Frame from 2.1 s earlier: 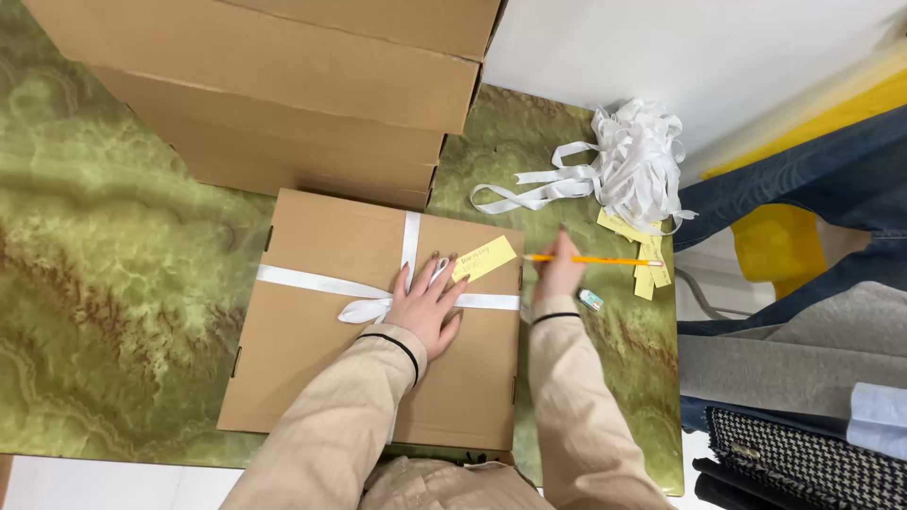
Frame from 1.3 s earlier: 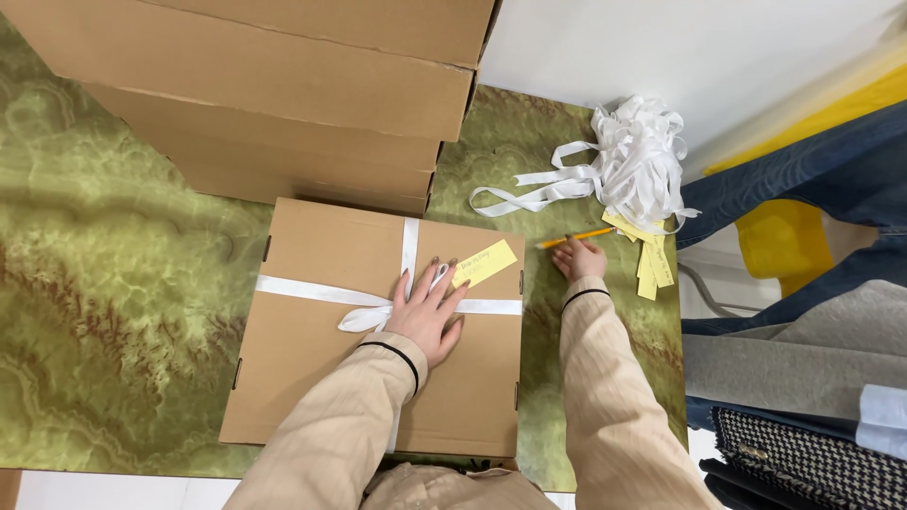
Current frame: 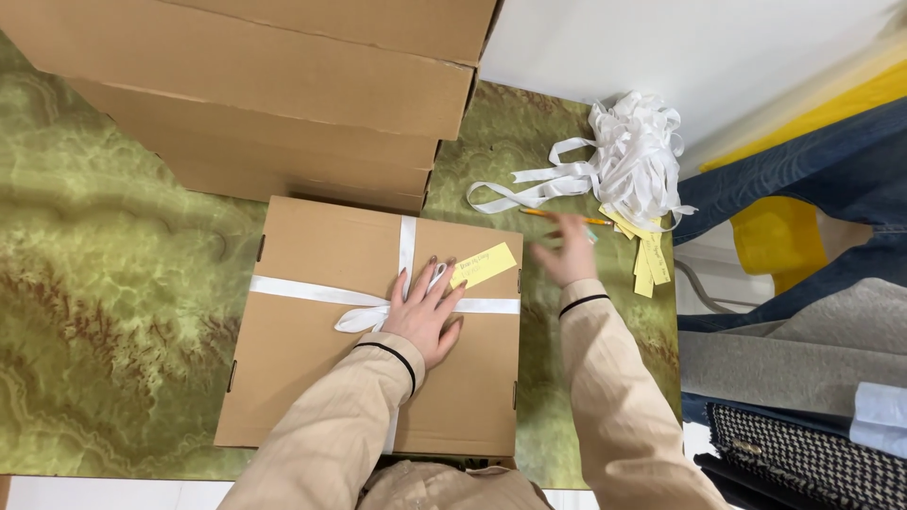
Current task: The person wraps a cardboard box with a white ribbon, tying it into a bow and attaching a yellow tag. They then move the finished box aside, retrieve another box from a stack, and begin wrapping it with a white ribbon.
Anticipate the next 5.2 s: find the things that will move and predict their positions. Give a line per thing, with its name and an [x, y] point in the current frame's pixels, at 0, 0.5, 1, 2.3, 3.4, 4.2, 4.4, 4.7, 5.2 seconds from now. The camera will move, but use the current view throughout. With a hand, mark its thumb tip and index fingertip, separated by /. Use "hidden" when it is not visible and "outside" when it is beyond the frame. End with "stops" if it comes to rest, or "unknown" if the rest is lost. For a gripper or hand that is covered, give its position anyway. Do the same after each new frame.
yellow paper tag: [482, 265] [478, 272] [474, 290] [464, 314] [29, 264] outside outside outside [46, 71]
cardboard box with white ribbon bow: [376, 322] [376, 322] [376, 322] [381, 329] [47, 285] [31, 222] [44, 215] [54, 223] [131, 123]
left hand: [461, 320]/[465, 287] [458, 320]/[462, 290] [458, 317]/[460, 280] [274, 339]/[226, 320] outside outside outside outside outside
right hand: [537, 250]/[546, 213] [490, 273]/[488, 256] [484, 290]/[482, 281] [459, 352]/[492, 323] [25, 298]/[124, 255] outside/[27, 196] outside outside [40, 225]/[27, 150]

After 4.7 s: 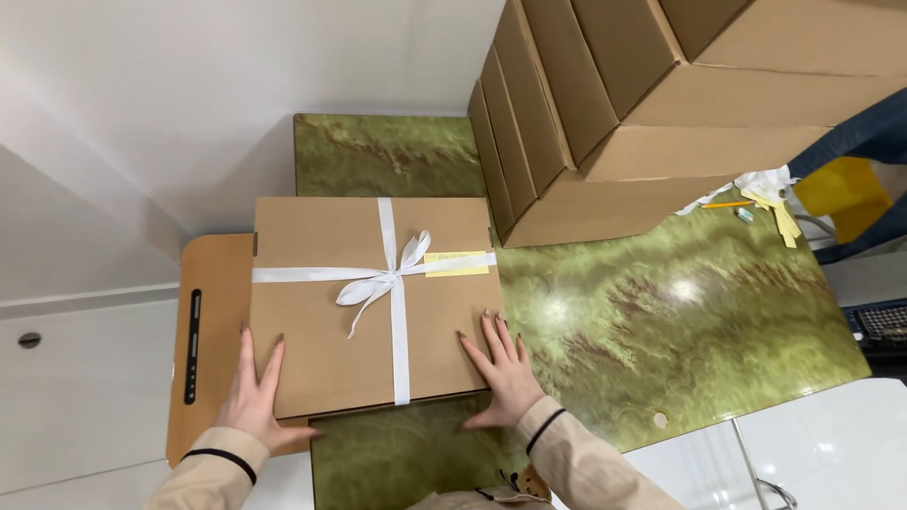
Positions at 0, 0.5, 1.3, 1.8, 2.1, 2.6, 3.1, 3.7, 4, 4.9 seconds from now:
yellow paper tag: [456, 264] [445, 174] [448, 125] [449, 125] [449, 125] [449, 125] hidden hidden hidden hidden
cardboard box with white ribbon bow: [376, 297] [371, 199] [383, 152] [508, 220] stops
long white ribbon strip: [701, 201] [701, 201] [701, 201] [701, 201] [701, 201] [701, 201] [701, 201] [701, 201] [701, 201] [732, 190]
left hand: [314, 438]/[280, 339] [315, 307]/[292, 232] [336, 256]/[313, 186] [439, 305]/[426, 260] [498, 343]/[486, 308] [623, 388]/[613, 354] [674, 320]/[663, 294] [703, 231]/[694, 207] [688, 220]/[685, 192] [715, 212]/[710, 211]
right hand: [466, 434]/[460, 336] [447, 291]/[450, 234] [450, 245]/[457, 190] [490, 329]/[510, 290] [560, 352]/[581, 327] [710, 394]/[715, 372] [742, 336]/[752, 319] [759, 244]/[774, 224] [747, 219]/[759, 197] [737, 212]/[743, 196]

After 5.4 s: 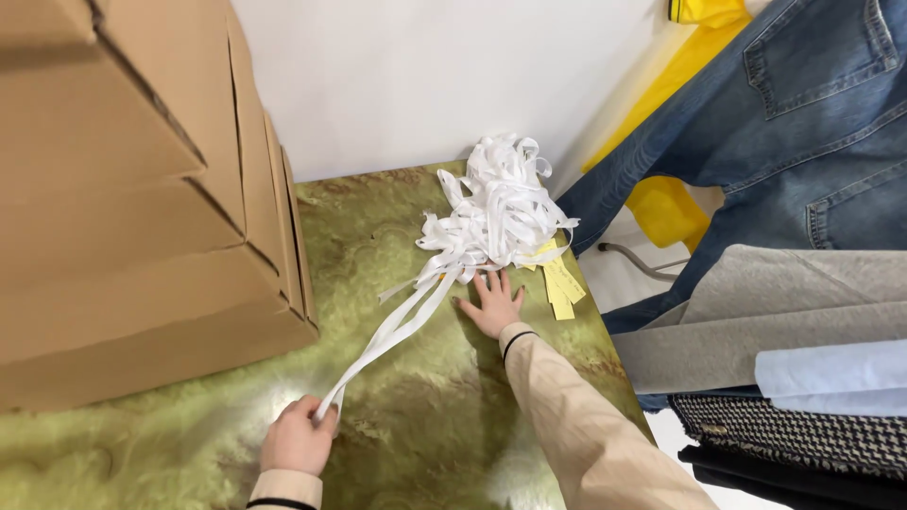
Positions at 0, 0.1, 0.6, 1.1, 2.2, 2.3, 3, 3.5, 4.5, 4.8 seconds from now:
long white ribbon strip: [363, 360] [361, 370] [419, 309] [416, 302] [265, 429] [241, 453] [236, 466] [278, 429] [237, 421] [262, 402]
left hand: [333, 412]/[327, 424] [352, 427]/[324, 419] [424, 334]/[401, 311] [405, 319]/[403, 324] [248, 474]/[244, 477] [213, 506]/[211, 507] [329, 411]/[303, 394] [351, 373]/[350, 370] [257, 444]/[217, 430] [265, 418]/[241, 411]
right hand: [456, 299]/[473, 271] [456, 299]/[473, 272] [457, 306]/[471, 273] [486, 301]/[489, 283] [445, 277]/[452, 252] [443, 277]/[450, 251] [440, 286]/[451, 256] [433, 278]/[448, 253] [427, 278]/[440, 259] [428, 288]/[434, 274]

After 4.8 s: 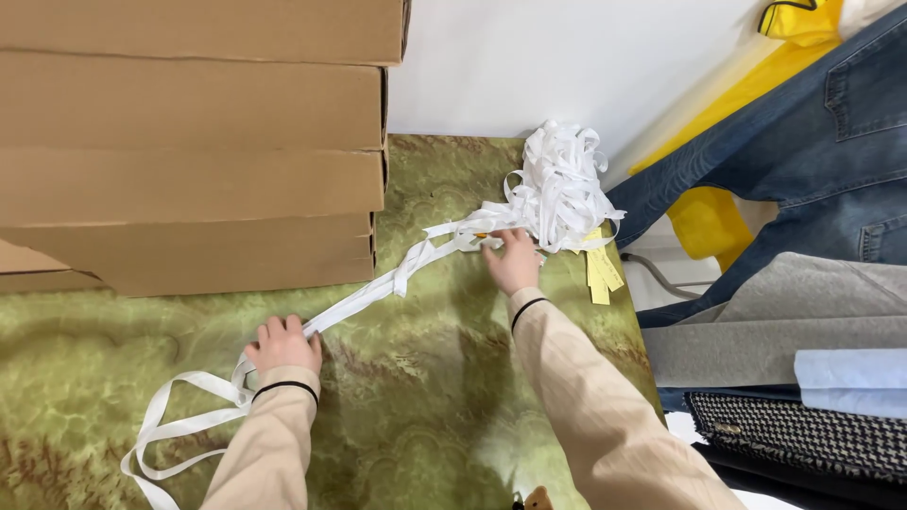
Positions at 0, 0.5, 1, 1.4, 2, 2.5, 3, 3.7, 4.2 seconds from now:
long white ribbon strip: [315, 326] [275, 402] [295, 399] [362, 374] [284, 389] [291, 358] stops
left hand: [315, 341]/[295, 330] [358, 384]/[343, 388] [388, 368]/[371, 375] [352, 363]/[348, 364] [196, 383]/[200, 386] [29, 479]/outside [227, 375]/[219, 374] [169, 413]/[139, 379] [200, 408]/[191, 406]
right hand: [485, 247]/[492, 237] [395, 303]/[411, 299] [458, 313]/[460, 312] [617, 299]/[636, 295] [381, 377]/[383, 373] [514, 316]/[524, 290] [374, 346]/[377, 340] [460, 327]/[472, 289] [398, 334]/[403, 330]

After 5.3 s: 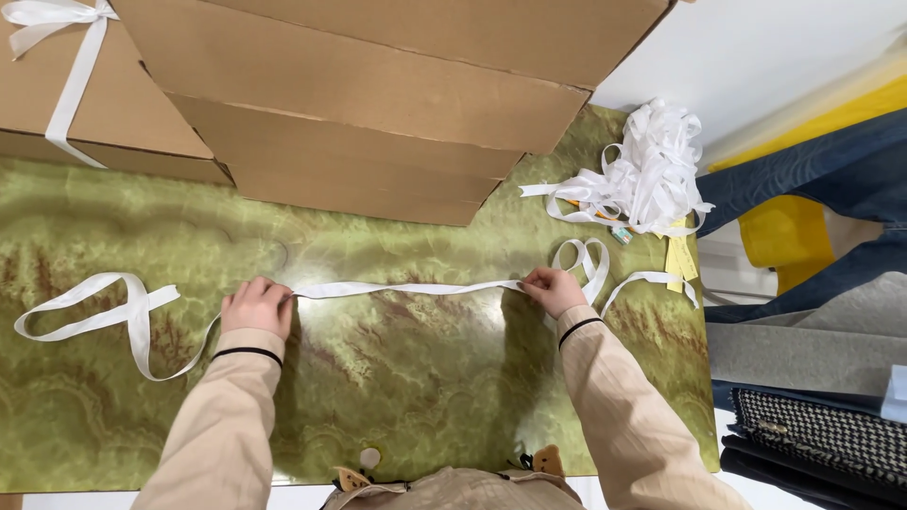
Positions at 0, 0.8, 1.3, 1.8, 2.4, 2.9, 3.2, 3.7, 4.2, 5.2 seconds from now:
left hand: [291, 302]/[286, 298] [268, 310]/[267, 303] [244, 295]/[244, 289] [327, 311]/[314, 276] [319, 305]/[296, 273] [317, 303]/[293, 273] [312, 302]/[285, 272] [306, 302]/[279, 272] stops
right hand: [524, 290]/[524, 287] [527, 286]/[530, 285] [526, 293]/[529, 291] [474, 297]/[469, 274] [471, 308]/[476, 298] [497, 308]/[494, 292] [534, 305]/[532, 295] [562, 305]/[567, 296] [503, 290]/[504, 272] [512, 319]/[514, 311]

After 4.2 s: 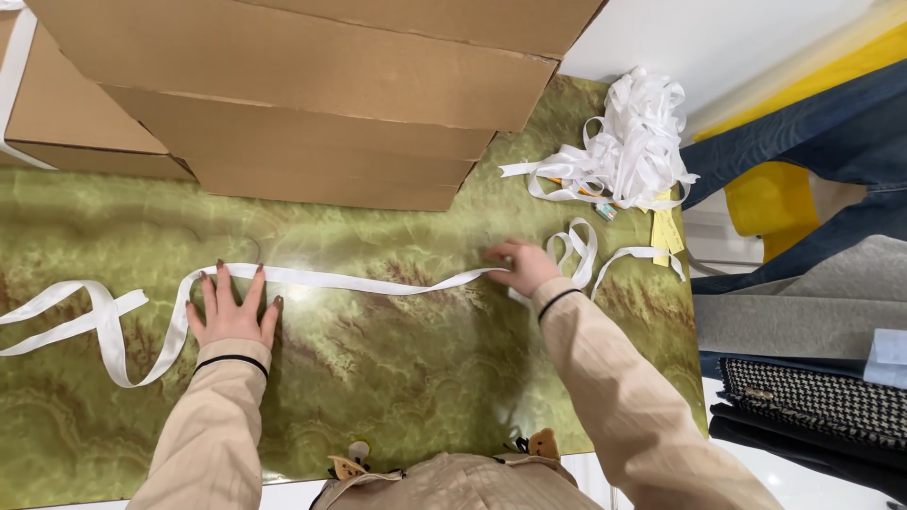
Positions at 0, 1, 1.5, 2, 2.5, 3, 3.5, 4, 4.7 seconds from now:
long white ribbon strip: [376, 286] [372, 284] [373, 289] [369, 294] [364, 288] [355, 290] [350, 299] [343, 305] [343, 305]
left hand: [279, 305]/[261, 272] [275, 304]/[258, 273] [274, 304]/[253, 273] [267, 305]/[248, 276] [256, 305]/[234, 278] [195, 319]/[169, 287] [174, 327]/[146, 308] [189, 355]/[171, 336] [244, 384]/[205, 349]
right hand: [486, 275]/[486, 257] [497, 304]/[498, 296] [505, 327]/[516, 309] [520, 328]/[523, 317] [510, 323]/[524, 303] [477, 315]/[503, 293] [473, 328]/[498, 302] [485, 351]/[505, 322] [477, 411]/[502, 360]

